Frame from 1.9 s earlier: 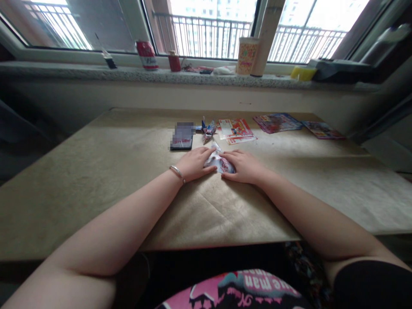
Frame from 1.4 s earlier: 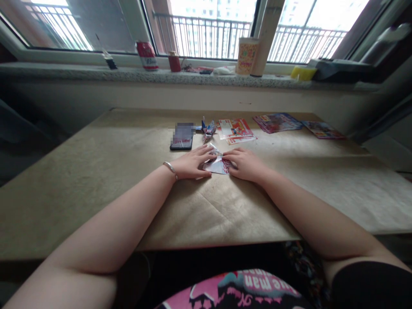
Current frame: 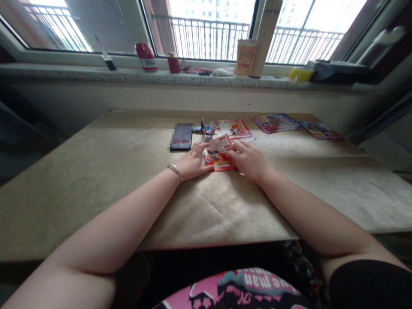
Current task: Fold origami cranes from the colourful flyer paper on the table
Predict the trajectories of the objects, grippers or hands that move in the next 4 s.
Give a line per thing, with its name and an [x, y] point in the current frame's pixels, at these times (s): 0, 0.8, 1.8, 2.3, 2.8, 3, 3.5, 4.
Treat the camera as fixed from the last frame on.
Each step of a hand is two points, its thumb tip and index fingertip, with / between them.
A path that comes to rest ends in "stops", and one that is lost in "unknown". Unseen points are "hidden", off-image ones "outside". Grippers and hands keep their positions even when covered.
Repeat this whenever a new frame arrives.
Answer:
left hand: [214, 168]/[210, 144] [211, 164]/[220, 161] [214, 162]/[217, 161] [210, 154]/[209, 161] [210, 158]/[202, 163] [209, 159]/[203, 161] [211, 160]/[215, 154] [216, 166]/[218, 153]
right hand: [230, 156]/[229, 158] [231, 159]/[229, 155] [230, 161]/[226, 163] [229, 159]/[231, 163] [230, 157]/[231, 153] [230, 157]/[230, 151] [225, 161]/[223, 154] [221, 169]/[217, 157]

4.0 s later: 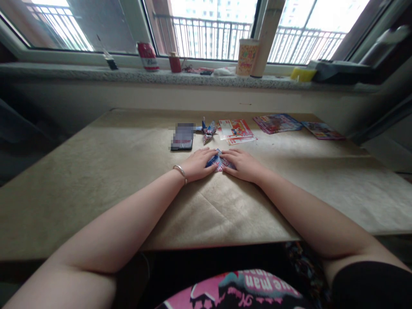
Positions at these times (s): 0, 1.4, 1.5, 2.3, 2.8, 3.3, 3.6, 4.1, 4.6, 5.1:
left hand: [217, 167]/[219, 153] [218, 151]/[218, 151] [219, 153]/[219, 152] [216, 159]/[217, 153] [212, 156]/[216, 143] [214, 159]/[216, 142] [215, 160]/[219, 145] [219, 162]/[222, 154] stops
right hand: [222, 169]/[219, 157] [223, 158]/[221, 159] [224, 157]/[222, 158] [225, 162]/[223, 159] [226, 164]/[221, 148] [227, 163]/[218, 150] [226, 161]/[219, 155] [227, 160]/[222, 151] [224, 164]/[222, 151] [236, 167]/[232, 154]

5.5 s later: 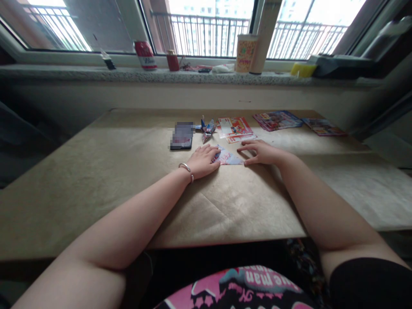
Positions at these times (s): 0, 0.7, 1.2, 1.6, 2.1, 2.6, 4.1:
colourful flyer paper sheet: [225, 157] [222, 150] stops
left hand: [219, 163]/[220, 152] [220, 158]/[224, 159] [203, 158]/[203, 161] [199, 158]/[194, 161] [211, 158]/[207, 153] [210, 158]/[214, 143] [218, 167]/[222, 160]
right hand: [243, 165]/[237, 151] [230, 158]/[226, 160] [230, 160]/[227, 162] [231, 161]/[230, 161] [234, 158]/[229, 152] [234, 157]/[228, 136] [228, 166]/[227, 166]

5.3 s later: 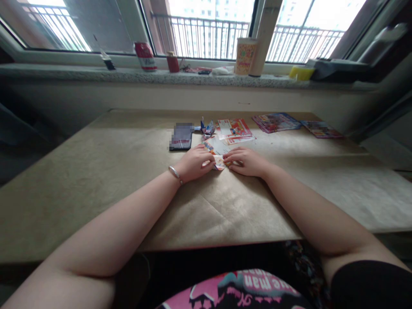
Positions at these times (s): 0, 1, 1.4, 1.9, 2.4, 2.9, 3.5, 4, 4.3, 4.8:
left hand: [216, 163]/[212, 166] [206, 154]/[202, 156] [204, 153]/[200, 156] [203, 153]/[200, 155] [212, 162]/[213, 161] [208, 160]/[210, 159] [209, 160]/[209, 159] [209, 160]/[208, 159] [213, 162]/[212, 157] [217, 166]/[218, 157]
right hand: [230, 167]/[224, 165] [228, 164]/[222, 159] [227, 165]/[220, 163] [226, 161]/[219, 162] [230, 160]/[222, 160] stops

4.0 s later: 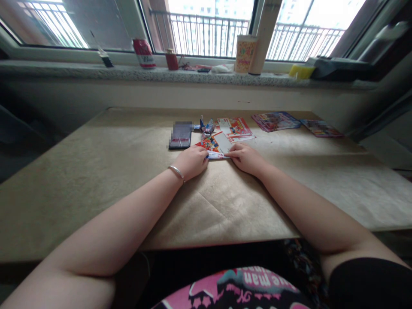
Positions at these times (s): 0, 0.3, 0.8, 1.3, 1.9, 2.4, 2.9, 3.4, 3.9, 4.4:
left hand: [208, 159]/[207, 158] [212, 161]/[212, 156] [217, 165]/[217, 156] [220, 168]/[222, 157] stops
right hand: [231, 157]/[223, 157] [231, 157]/[223, 157] [231, 157]/[223, 157] [234, 157]/[228, 158] [233, 156]/[228, 158] [233, 158]/[227, 160] [240, 158]/[234, 160] [247, 158]/[241, 159] [249, 154]/[243, 155] [234, 158]/[227, 160]

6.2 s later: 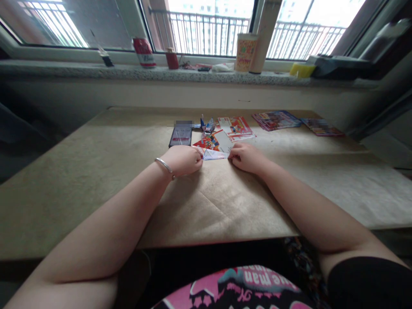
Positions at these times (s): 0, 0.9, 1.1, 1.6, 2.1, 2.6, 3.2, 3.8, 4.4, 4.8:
colourful flyer paper sheet: [216, 146] [218, 147] [220, 148] [220, 150] stops
left hand: [203, 161]/[196, 166] [210, 157]/[207, 160] [213, 158]/[211, 160] [217, 158]/[212, 160] [214, 156]/[212, 157] [212, 154]/[209, 155] [217, 158]/[215, 159] [218, 159]/[215, 161] [214, 157]/[212, 159] [217, 162]/[221, 159]
right hand: [234, 158]/[229, 161] [226, 158]/[225, 159] [226, 157]/[225, 158] [228, 159]/[226, 160] [238, 156]/[237, 156] [247, 150]/[246, 151] [227, 160]/[227, 161] [232, 159]/[231, 161] [241, 160]/[239, 160] [229, 164]/[229, 165]

